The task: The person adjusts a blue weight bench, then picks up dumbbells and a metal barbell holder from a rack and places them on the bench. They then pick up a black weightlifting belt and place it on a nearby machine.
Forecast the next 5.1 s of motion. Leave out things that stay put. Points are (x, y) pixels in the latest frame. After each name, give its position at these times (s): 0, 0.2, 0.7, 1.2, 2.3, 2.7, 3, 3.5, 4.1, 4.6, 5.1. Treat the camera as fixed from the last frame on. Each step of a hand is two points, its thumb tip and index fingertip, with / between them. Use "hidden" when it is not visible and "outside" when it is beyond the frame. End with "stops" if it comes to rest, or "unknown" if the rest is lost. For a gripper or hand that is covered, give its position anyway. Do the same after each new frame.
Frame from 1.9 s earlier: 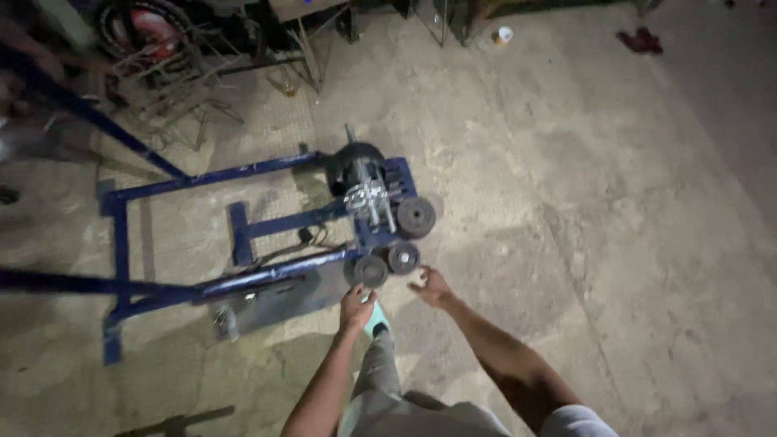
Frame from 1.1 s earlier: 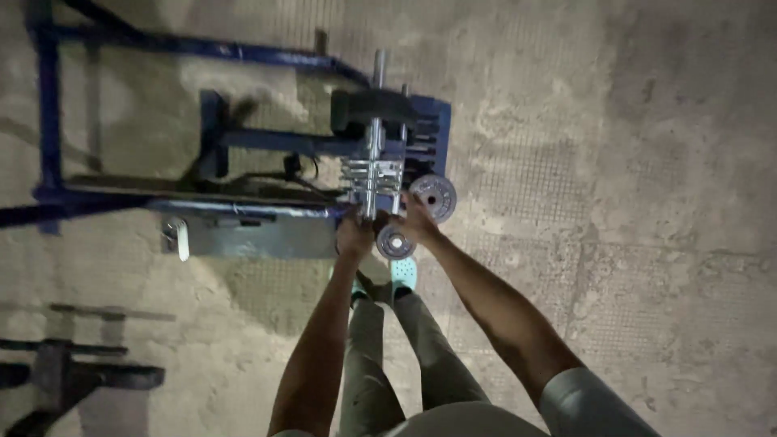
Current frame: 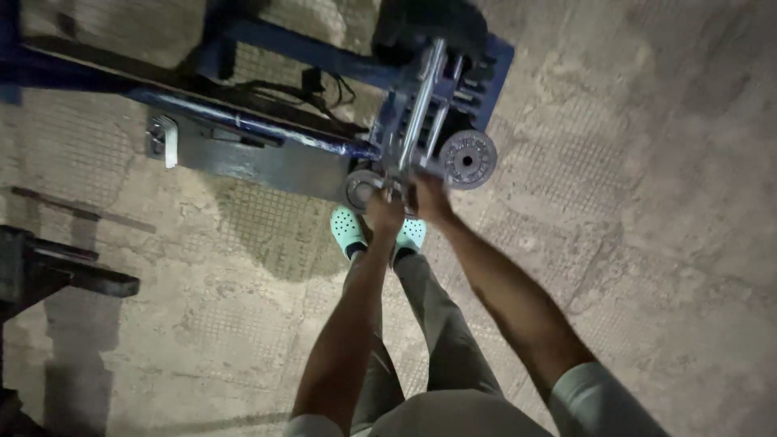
bunch of chrome cable handles: (407, 172) (389, 238) (321, 303) (191, 396) outside outside outside outside outside outside outside
left hand: (395, 190)/(389, 193) (378, 252)/(375, 239) (287, 401)/(269, 388) outside outside outside outside outside outside outside outside
right hand: (413, 178)/(408, 170) (399, 259)/(393, 241) (335, 351)/(323, 333) outside outside outside outside outside outside outside outside

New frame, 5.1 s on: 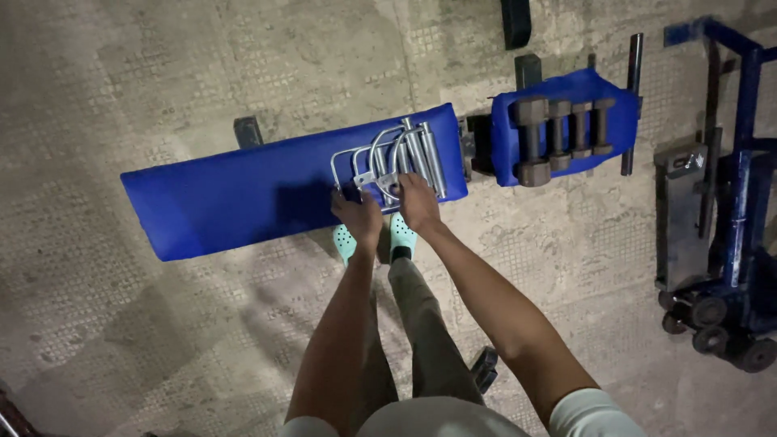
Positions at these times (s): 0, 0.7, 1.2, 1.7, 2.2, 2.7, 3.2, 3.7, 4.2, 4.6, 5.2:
bunch of chrome cable handles: (388, 166) (422, 167) stops
left hand: (368, 190)/(333, 193) (402, 217)/(375, 202) (501, 279)/(499, 249) (532, 390)/(535, 353) outside/(583, 424) outside outside outside outside outside outside
right hand: (403, 191)/(401, 180) (439, 203)/(455, 184) (511, 282)/(515, 272) (547, 434)/(544, 412) outside outside outside outside outside outside outside

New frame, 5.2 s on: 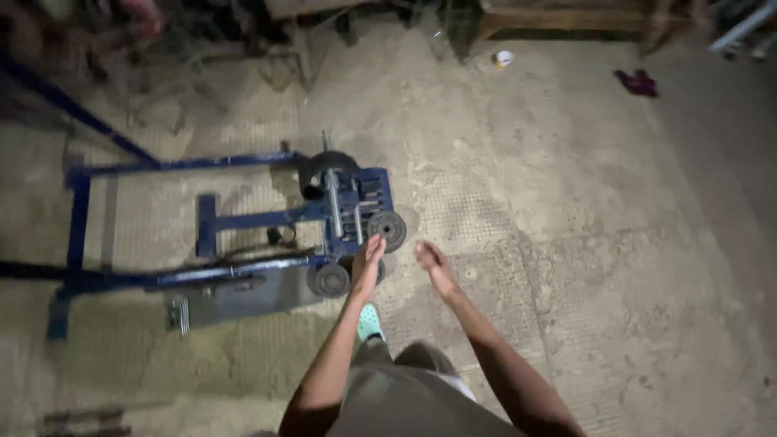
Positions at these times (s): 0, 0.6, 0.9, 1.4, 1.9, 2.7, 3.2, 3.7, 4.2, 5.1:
black weightlifting belt with yellow logo: (328, 166) (328, 166) (328, 166) (328, 166) (315, 149) (249, 287) outside outside outside outside
left hand: (381, 243)/(379, 236) (330, 162)/(327, 163) (319, 164)/(318, 165) (323, 165)/(321, 164) (315, 162)/(290, 163) (293, 322)/(234, 357) outside outside outside outside
right hand: (420, 250)/(418, 243) (357, 156)/(355, 159) (339, 155)/(339, 159) (339, 138)/(339, 141) (331, 135)/(330, 137) (248, 254)/(243, 258) outside outside outside outside

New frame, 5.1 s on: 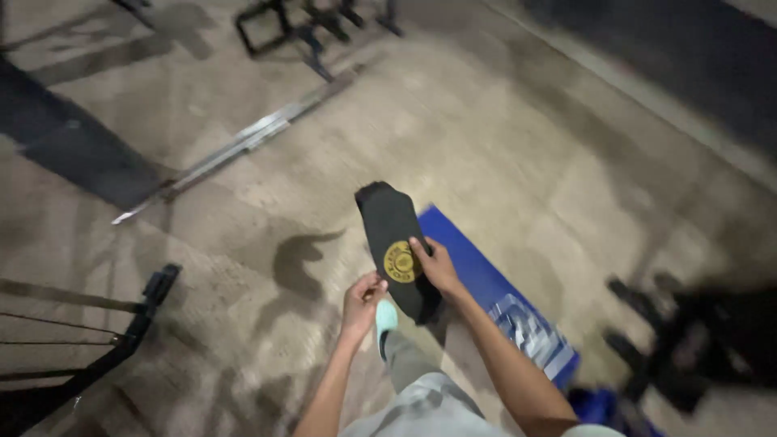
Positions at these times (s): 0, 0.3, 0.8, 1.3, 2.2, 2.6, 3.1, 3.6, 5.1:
black weightlifting belt with yellow logo: (398, 249) (374, 179) (369, 104) (370, 60) (457, 41) (502, 50) (556, 87) (595, 98) (518, 72)
left hand: (385, 284)/(382, 274) (364, 210)/(362, 208) (350, 113)/(354, 114) (341, 61)/(349, 64) (441, 22)/(442, 32) (495, 33)/(494, 43) (557, 76)/(554, 82) (637, 121)/(637, 129) (538, 66)/(543, 82)
right hand: (412, 241)/(412, 251) (387, 172)/(388, 185) (379, 88)/(378, 104) (373, 53)/(372, 64) (466, 25)/(462, 40) (509, 36)/(500, 53) (562, 71)/(553, 87) (595, 91)/(585, 105) (506, 77)/(498, 90)

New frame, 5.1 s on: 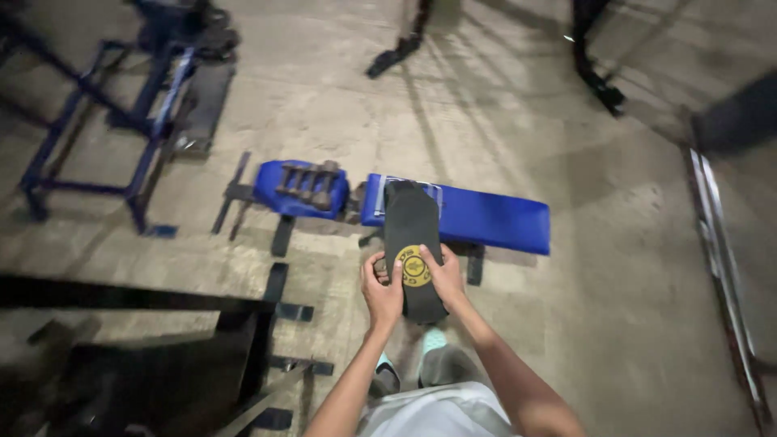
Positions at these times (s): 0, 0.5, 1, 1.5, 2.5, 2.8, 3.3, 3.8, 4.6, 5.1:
black weightlifting belt with yellow logo: (414, 250) (518, 257) (635, 241) (668, 184) (665, 54) (657, 17) outside outside outside outside
left hand: (397, 260)/(382, 252) (517, 259)/(512, 253) (642, 224)/(635, 221) (688, 160)/(680, 155) (688, 31)/(675, 33) outside outside outside outside outside
right hand: (422, 247)/(420, 248) (550, 252)/(526, 250) (644, 252)/(624, 244) (666, 209)/(654, 207) (677, 49)/(675, 46) (674, 7)/(664, 14) outside outside outside outside

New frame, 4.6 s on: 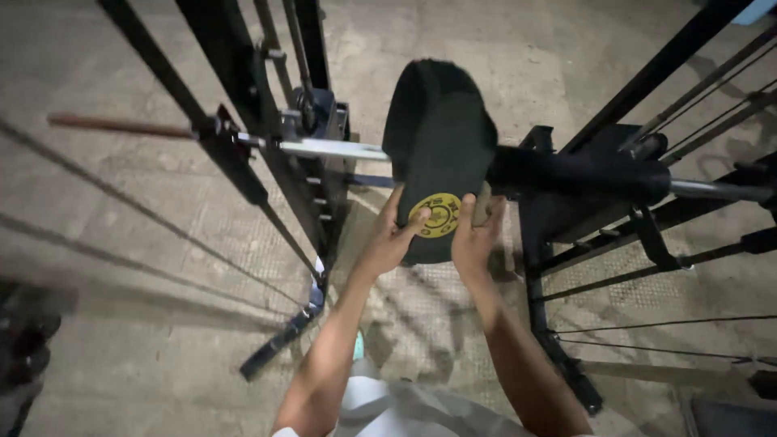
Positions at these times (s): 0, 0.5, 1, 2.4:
black weightlifting belt with yellow logo: (441, 170) (433, 200) (375, 202) outside
left hand: (426, 212)/(414, 180) (434, 217)/(416, 190) (366, 237)/(349, 212) outside
right hand: (469, 203)/(479, 199) (461, 207)/(470, 215) (398, 216)/(409, 227) outside

